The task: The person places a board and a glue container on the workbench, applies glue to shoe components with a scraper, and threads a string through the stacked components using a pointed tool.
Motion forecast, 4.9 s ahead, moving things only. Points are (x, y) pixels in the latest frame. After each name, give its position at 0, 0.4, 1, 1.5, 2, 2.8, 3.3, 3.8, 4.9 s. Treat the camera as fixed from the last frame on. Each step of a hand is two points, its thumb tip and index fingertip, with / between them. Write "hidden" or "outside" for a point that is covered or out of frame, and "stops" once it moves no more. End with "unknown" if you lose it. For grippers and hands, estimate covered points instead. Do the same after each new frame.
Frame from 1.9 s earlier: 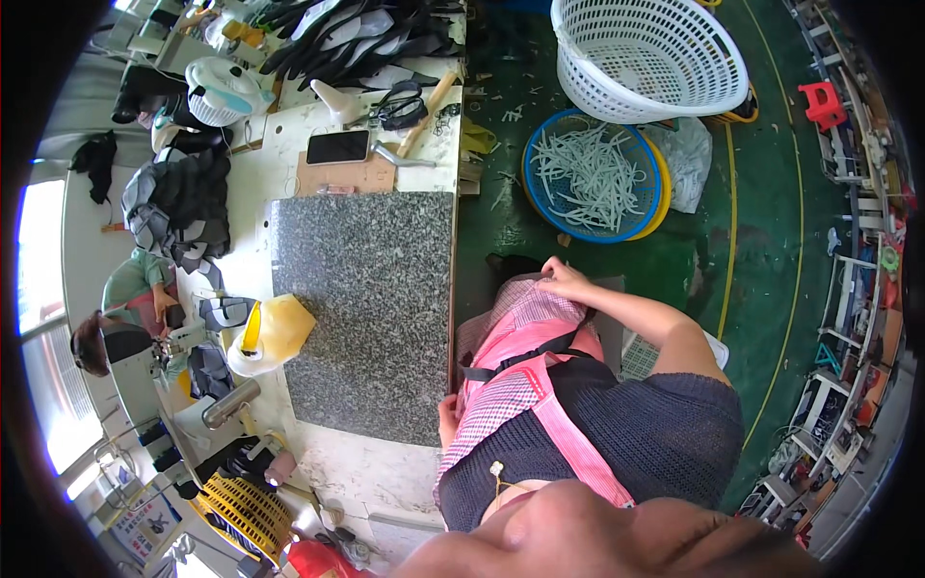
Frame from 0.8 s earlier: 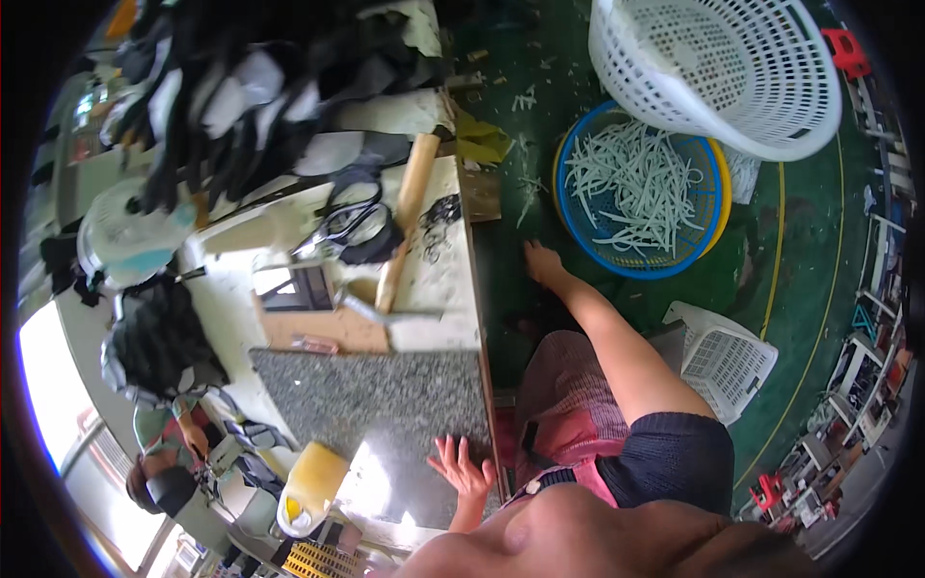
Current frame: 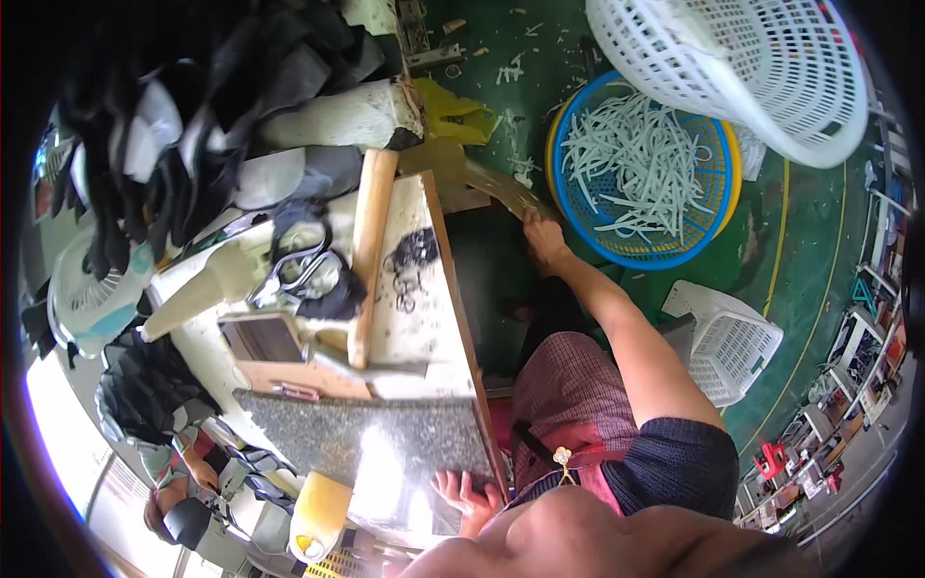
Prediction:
brown cardboard board: (465, 179) (574, 241) (690, 322) (503, 506) (428, 464) (428, 438) (431, 435) (430, 442) (372, 428)
yellow glue scraper: (303, 542) (303, 542) (303, 542) (303, 542) (303, 542) (303, 542) (303, 542) (285, 527) (348, 540)
small pale strip: hidden hidden (581, 123) (392, 521) (414, 486) (559, 511) hidden hidden hidden
left hand: (491, 489)/(466, 477) (487, 461)/(461, 447) (473, 455)/(446, 447) (433, 522)/(417, 496) (426, 496)/(421, 487) (565, 494)/(552, 526) (525, 471)/(524, 471) (527, 474)/(520, 474) (478, 462)/(480, 462)
right hand: (533, 228)/(532, 219) (610, 295)/(616, 290) (733, 410)/(736, 405) (706, 466)/(672, 495) (480, 419)/(453, 448) (498, 388)/(462, 406) (381, 464)/(332, 468) (325, 476)/(277, 476) (296, 456)/(310, 491)

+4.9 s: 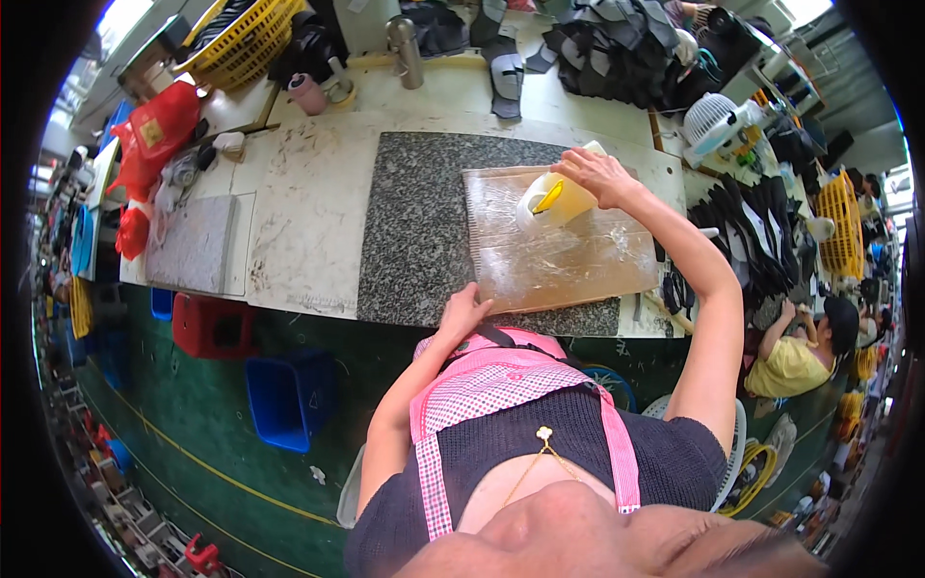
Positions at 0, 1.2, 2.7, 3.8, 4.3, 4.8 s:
yellow glue scraper: (549, 197) (525, 196) stops
black and grey shoe component: (506, 78) (519, 87) (437, 234) stops
black and grey shoe component: hidden (524, 109) (418, 253) stops
left hand: (492, 304)/(478, 301) (441, 234)/(430, 203) outside outside unknown
right hand: (599, 196)/(556, 168) (510, 105)/(547, 103) outside unknown

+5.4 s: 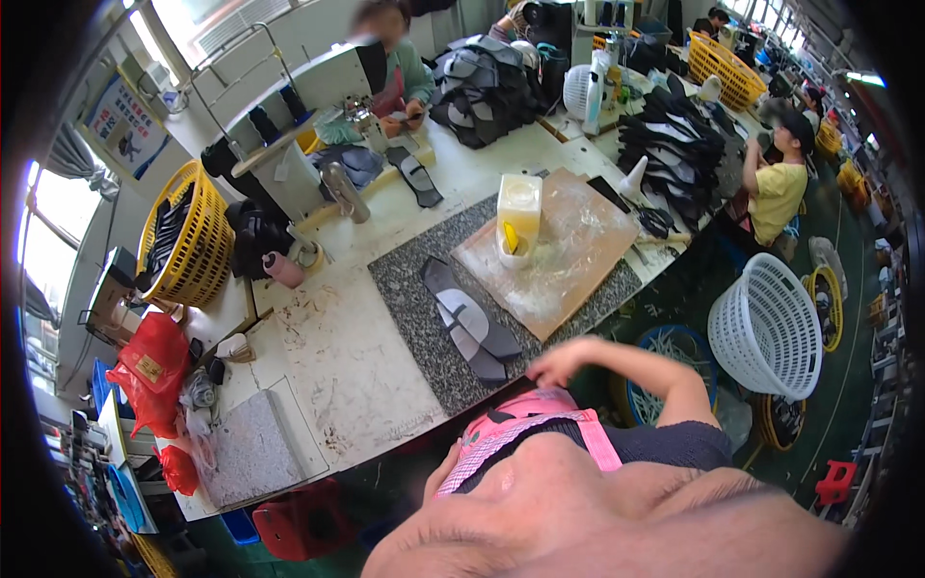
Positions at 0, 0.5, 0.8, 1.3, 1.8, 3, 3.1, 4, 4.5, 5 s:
yellow glue scraper: (510, 237) (510, 237) (510, 237) (510, 237) (513, 238) (546, 247) (547, 244) (466, 258) (521, 246) (473, 267)
black and grey shoe component: (467, 311) (467, 311) (467, 311) (467, 311) (468, 314) (467, 317) (474, 302) (480, 311) stops
black and grey shoe component: (457, 332) (457, 332) (457, 332) (457, 332) (457, 332) (477, 329) (486, 306) stops
left hand: (424, 443)/(422, 446) (472, 419)/(471, 438) (474, 432)/(483, 445) (479, 458)/(455, 461) (468, 329)/(449, 332) (470, 314)/(459, 315) (460, 301)/(460, 300) (487, 325)/(466, 329) (478, 321)/(465, 322) (474, 320)/(467, 317)
right hand: (545, 392)/(534, 384) (583, 380)/(575, 392) (593, 357)/(594, 359) (614, 351)/(612, 349) (516, 252)/(524, 234) (552, 247)/(550, 251) (553, 243)/(550, 248) (475, 257)/(472, 257) (532, 244)/(532, 242) (482, 269)/(487, 271)

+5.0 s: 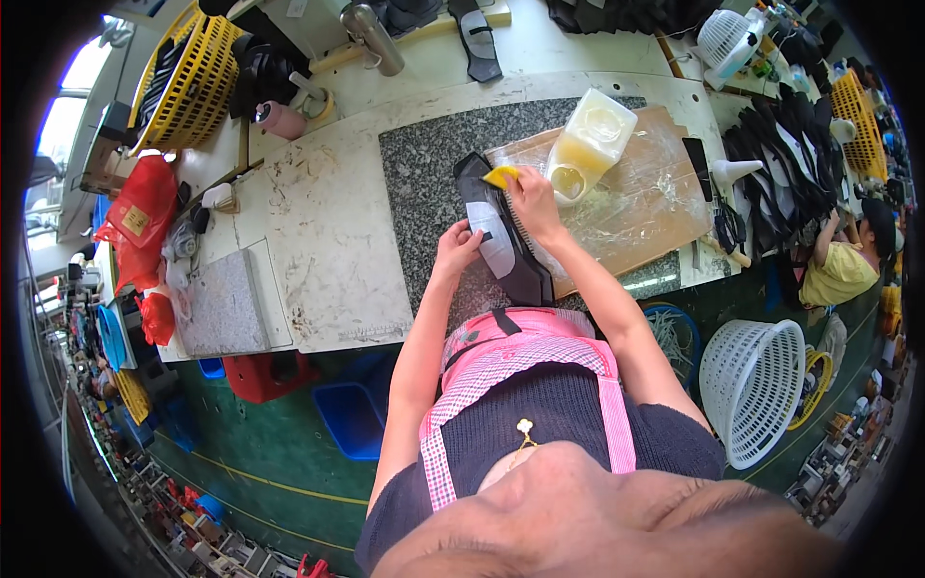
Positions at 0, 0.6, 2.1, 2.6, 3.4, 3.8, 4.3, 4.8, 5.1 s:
yellow glue scraper: (502, 176) (552, 261) (538, 274) (504, 236) (494, 255) (528, 226) (540, 235) (566, 186) (596, 194)
black and grey shoe component: (497, 236) (495, 234) (497, 233) (493, 229) (491, 226) (493, 232) (358, 177) (323, 174) (323, 174)
left hand: (483, 231)/(478, 221) (481, 231)/(475, 220) (475, 226)/(474, 213) (466, 219)/(473, 213) (439, 205)/(471, 220) (475, 234)/(480, 226) (334, 200)/(333, 197) (426, 212)/(412, 201) (500, 237)/(480, 222)
right hand: (512, 183)/(518, 186) (559, 255)/(555, 252) (564, 280)/(551, 276) (526, 249)/(513, 242) (517, 250)/(501, 249) (541, 229)/(544, 229) (551, 238)/(547, 233) (580, 189)/(583, 184) (610, 190)/(604, 201)

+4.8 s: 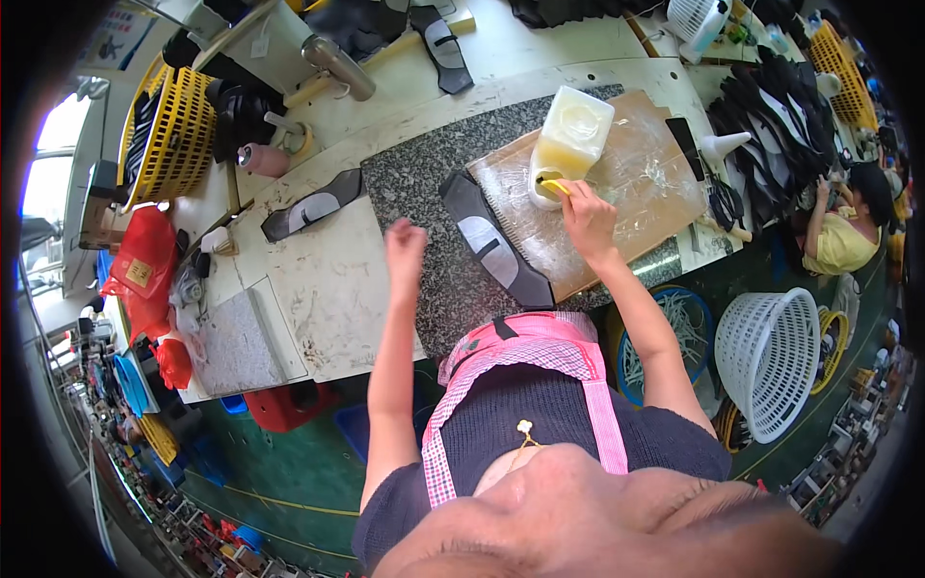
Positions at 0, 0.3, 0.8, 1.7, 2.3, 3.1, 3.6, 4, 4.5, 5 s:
yellow glue scraper: (555, 186) (586, 192) (488, 188) (488, 206) (574, 206) (559, 252) (564, 268) (492, 246) (546, 221) (595, 216)
black and grey shoe component: (491, 246) (492, 249) (498, 246) (498, 245) (496, 244) (499, 246) (496, 247) (490, 243) (497, 243) (348, 232)
left hand: (418, 233)/(403, 223) (494, 249)/(472, 235) (497, 251)/(482, 234) (492, 257)/(484, 236) (487, 256)/(480, 232) (487, 259)/(479, 236) (482, 258)/(475, 234) (442, 222)/(465, 222) (482, 246)/(487, 236) (351, 242)/(348, 232)
right hand: (566, 192)/(569, 186) (598, 187)/(594, 198) (502, 194)/(498, 186) (501, 203)/(505, 201) (581, 213)/(582, 212) (566, 245)/(566, 241) (572, 266)/(567, 261) (511, 246)/(499, 242) (555, 226)/(554, 224) (603, 218)/(602, 226)

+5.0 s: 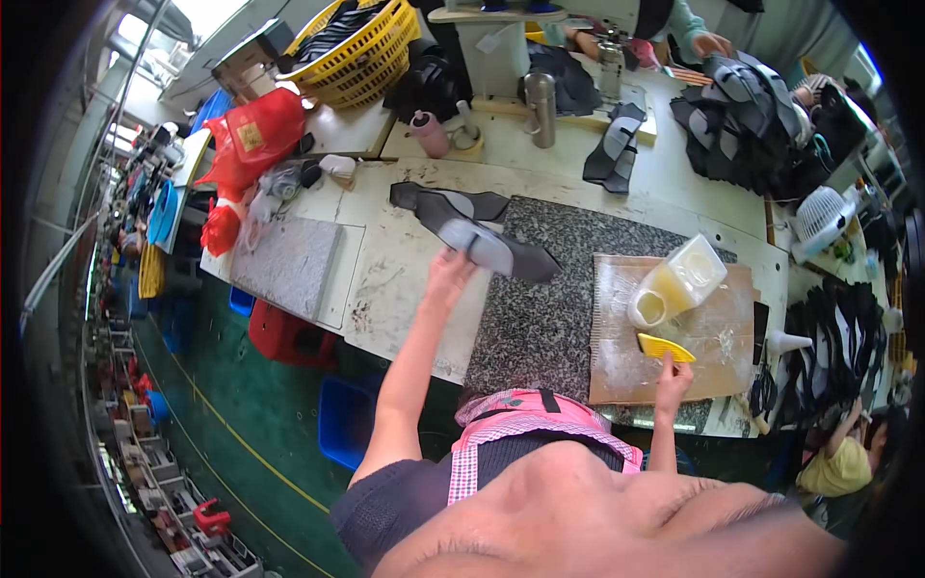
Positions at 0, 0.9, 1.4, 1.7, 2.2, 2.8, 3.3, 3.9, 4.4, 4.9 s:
yellow glue scraper: (665, 348) (668, 346) (670, 352) (683, 340) (683, 339) (687, 341) (675, 311) stops
black and grey shoe component: (449, 201) (444, 204) (487, 249) stops
black and grey shoe component: (480, 243) (441, 210) (482, 256) stops
black and grey shoe component: (623, 159) (623, 159) (623, 159) (623, 159) (623, 159) (626, 159) (589, 228) (518, 363) (517, 371) (495, 393)
black and grey shoe component: (614, 140) (614, 140) (614, 140) (614, 140) (610, 135) (614, 146) (555, 202) (529, 335) (487, 329) (490, 334)
left hand: (464, 252)/(465, 242) (427, 213)/(424, 215) (464, 260)/(462, 259) (496, 231)/(476, 220) (597, 160)/(585, 151) (611, 175)/(598, 164) (516, 281)/(526, 249) (509, 350)/(500, 330) (481, 354)/(489, 344) (519, 382)/(516, 353)
right hand: (669, 353)/(664, 359) (675, 353)/(668, 361) (678, 358)/(671, 364) (686, 352)/(678, 357) (682, 355)/(676, 358) (686, 357)/(679, 360) (677, 321)/(676, 322) (561, 351)/(564, 349) (531, 362)/(522, 337) (523, 380)/(536, 350)

